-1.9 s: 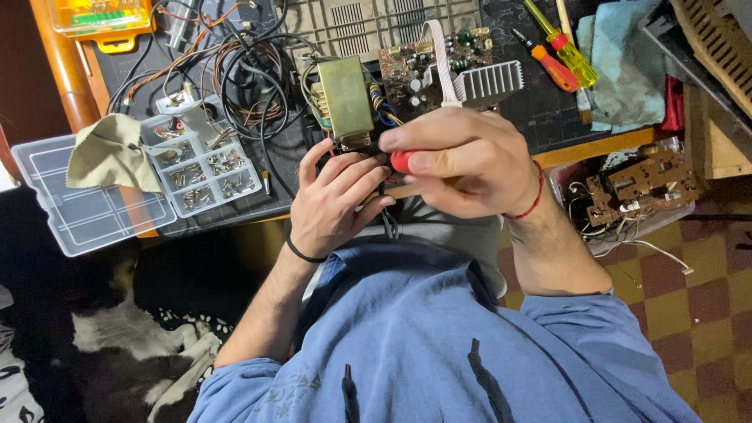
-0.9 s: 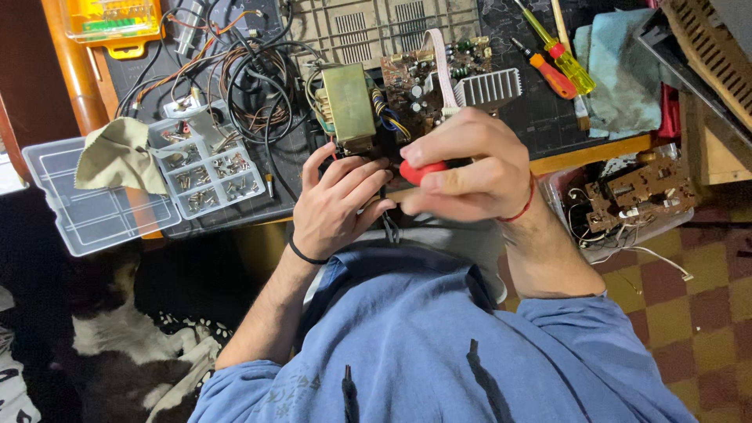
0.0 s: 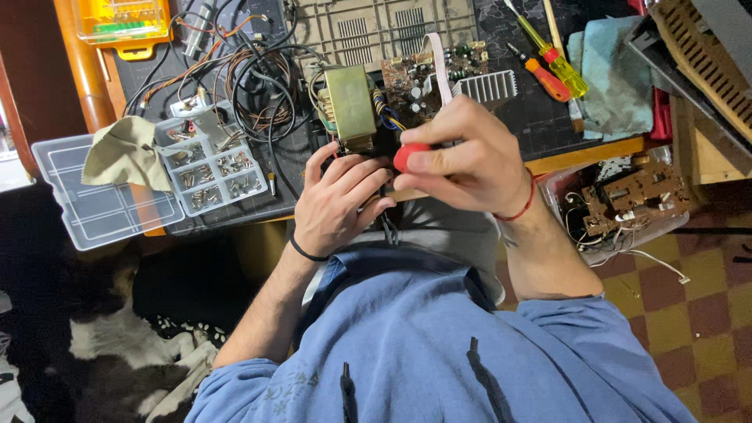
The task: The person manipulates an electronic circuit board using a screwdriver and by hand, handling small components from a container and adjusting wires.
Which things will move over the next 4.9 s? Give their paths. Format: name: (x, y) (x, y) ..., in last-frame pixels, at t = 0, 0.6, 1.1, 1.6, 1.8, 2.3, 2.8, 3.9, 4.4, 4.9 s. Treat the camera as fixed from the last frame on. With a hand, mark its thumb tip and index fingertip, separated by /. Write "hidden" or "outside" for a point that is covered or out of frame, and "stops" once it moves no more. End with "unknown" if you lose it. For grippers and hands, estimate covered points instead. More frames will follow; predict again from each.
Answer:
right hand: (400, 176)/(409, 165) (408, 177)/(407, 163) (404, 182)/(401, 168) (418, 173)/(414, 162) (403, 181)/(423, 165) (392, 185)/(415, 169) (395, 173)/(424, 157) (397, 172)/(397, 150) (398, 175)/(397, 156) (405, 178)/(392, 163)

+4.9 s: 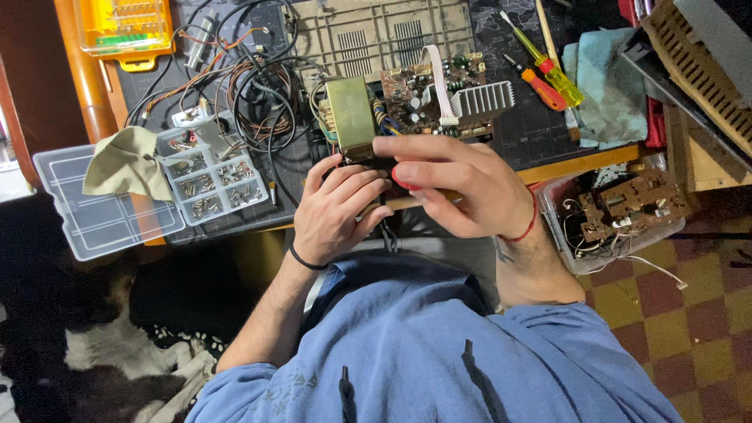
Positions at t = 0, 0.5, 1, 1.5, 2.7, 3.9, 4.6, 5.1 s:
red-handled screwdriver: (401, 176) (409, 169) (402, 168) (404, 171) (468, 152) (537, 102) (534, 96) (534, 96)
left hand: (392, 208)/(387, 184) (393, 207)/(387, 183) (393, 208)/(385, 185) (392, 207)/(384, 185) (395, 209)/(390, 183) (413, 198)/(412, 183) (389, 183)/(393, 174) (363, 189)/(367, 176)
right hand: (405, 186)/(392, 172) (402, 186)/(413, 159) (389, 186)/(406, 160) (389, 188)/(409, 161) (476, 170)/(536, 147) (536, 138)/(534, 111) (503, 105)/(507, 109) (533, 131)/(520, 123)

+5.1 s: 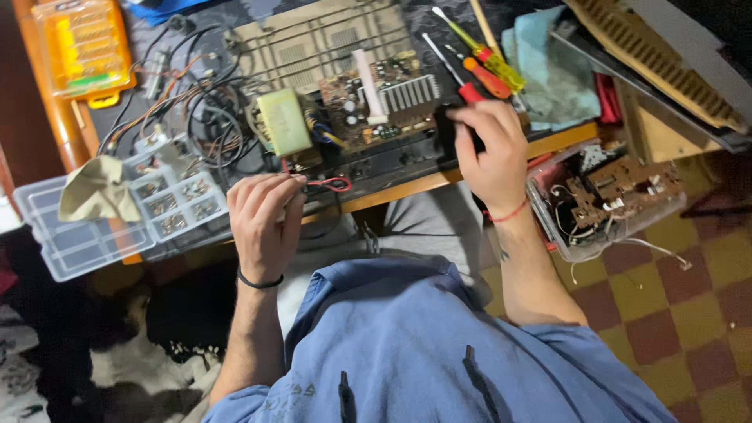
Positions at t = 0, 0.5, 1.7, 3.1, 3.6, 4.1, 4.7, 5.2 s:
chassis with circuit board and transformer: (335, 93) (335, 91) (344, 101) (363, 102) (404, 113) (416, 124) (408, 113) (375, 118)
bundle of black and brown cables: (214, 125) (214, 125) (197, 92) (194, 107) stops
left hand: (303, 193)/(305, 180) (239, 170)/(222, 148) (227, 127)/(204, 116) (303, 158)/(248, 97) (316, 160)/(280, 81) (318, 144)/(316, 63) (378, 251)/(349, 175) (349, 224)/(319, 178)
right hand: (466, 120)/(451, 114) (399, 134)/(434, 76) (408, 137)/(426, 104) (461, 157)/(448, 92) (519, 122)/(473, 99) (468, 164)/(457, 162) (451, 162)/(450, 151) (464, 142)/(450, 166)

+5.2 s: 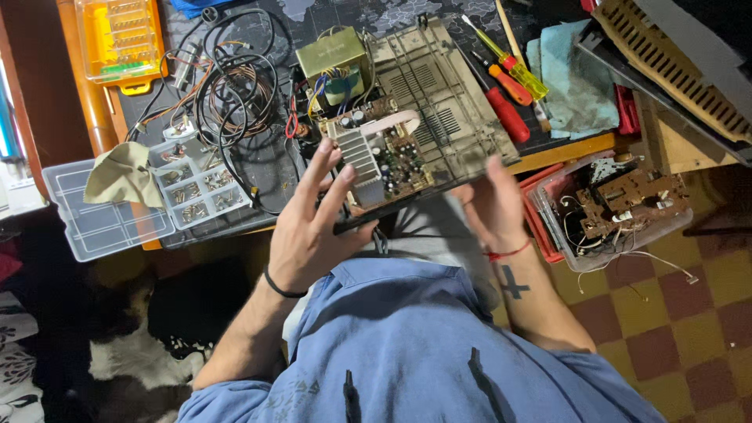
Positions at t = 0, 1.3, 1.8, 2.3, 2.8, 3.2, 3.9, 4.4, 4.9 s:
chassis with circuit board and transformer: (402, 118) (387, 128) (387, 128) (387, 128) (387, 128) (387, 128) (380, 123) (374, 122) (370, 122)
bundle of black and brown cables: (235, 100) (229, 82) (215, 50) (343, 9) (392, 26) (427, 32) (421, 23) (414, 24) (414, 21)
left hand: (373, 219)/(354, 170) (263, 125)/(218, 61) (227, 99)/(211, 30) (290, 44)/outside (348, 62)/(373, 21) (388, 251)/(358, 163) (333, 215)/(328, 177) (359, 217)/(302, 164) (341, 192)/(308, 166)
right hand: (488, 145)/(474, 167) (427, 153)/(415, 139) (436, 146)/(426, 135) (444, 124)/(441, 100) (431, 23)/(411, 6) (454, 42)/(441, 20) (462, 50)/(439, 26) (434, 53)/(426, 21) (445, 50)/(439, 26)

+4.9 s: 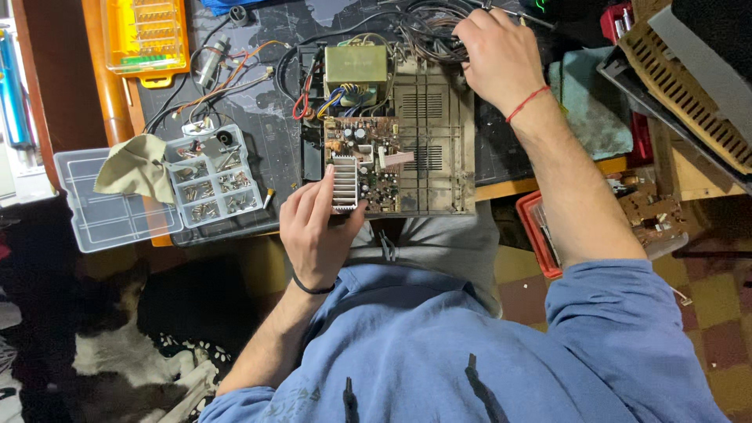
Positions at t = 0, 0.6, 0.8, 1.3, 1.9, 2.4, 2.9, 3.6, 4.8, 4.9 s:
chassis with circuit board and transformer: (394, 129) (390, 127) (379, 129) (366, 136) (364, 134) (362, 134) (362, 134) (375, 110) (394, 101) (390, 98)
bundle of black and brown cables: (439, 33) (472, 51) (469, 74) (462, 108) (459, 87) (459, 93) (463, 98) (474, 111) (490, 62) (491, 65)
left hand: (361, 197)/(332, 170) (306, 177)/(286, 146) (291, 159)/(277, 130) (285, 141)/(268, 119) (277, 136)/(270, 116) (263, 161)/(239, 138) (377, 257)/(345, 209) (333, 224)/(338, 186) (397, 197)/(399, 178) (397, 198)/(398, 178)
right hand: (468, 63)/(464, 40) (519, 82)/(497, 64) (513, 92)/(499, 83) (479, 134)/(479, 125) (484, 114)/(479, 100) (470, 127)/(471, 105) (473, 136)/(480, 115) (484, 151)/(488, 137) (503, 92)/(495, 56) (490, 110)/(500, 58)

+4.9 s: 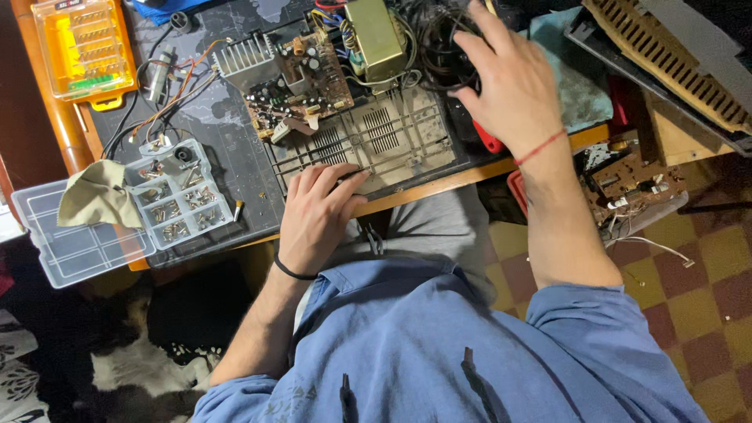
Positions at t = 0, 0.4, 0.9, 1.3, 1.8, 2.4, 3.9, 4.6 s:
red-handled screwdriver: (481, 127) (481, 127) (481, 127) (481, 127) (493, 91) (493, 114) (440, 103) (440, 103)
chassis with circuit board and transformer: (348, 98) (348, 98) (348, 98) (348, 98) (348, 98) (348, 98) (333, 95) (324, 101)
bundle of black and brown cables: (448, 45) (453, 39) (453, 39) (456, 38) (467, 30) stops
left hand: (366, 197)/(365, 176) (351, 194)/(352, 172) (365, 188)/(355, 171) (366, 185)/(355, 173) (365, 186)/(354, 170) (363, 186)/(353, 173) (286, 188)/(281, 176) (284, 170)/(280, 160)
right hand: (455, 92)/(457, 35) (471, 122)/(482, 107) (443, 82)/(453, 52) (462, 43)/(461, 38) (469, 129)/(488, 105) (487, 132)/(486, 108) (424, 146)/(428, 135) (408, 146)/(405, 138)

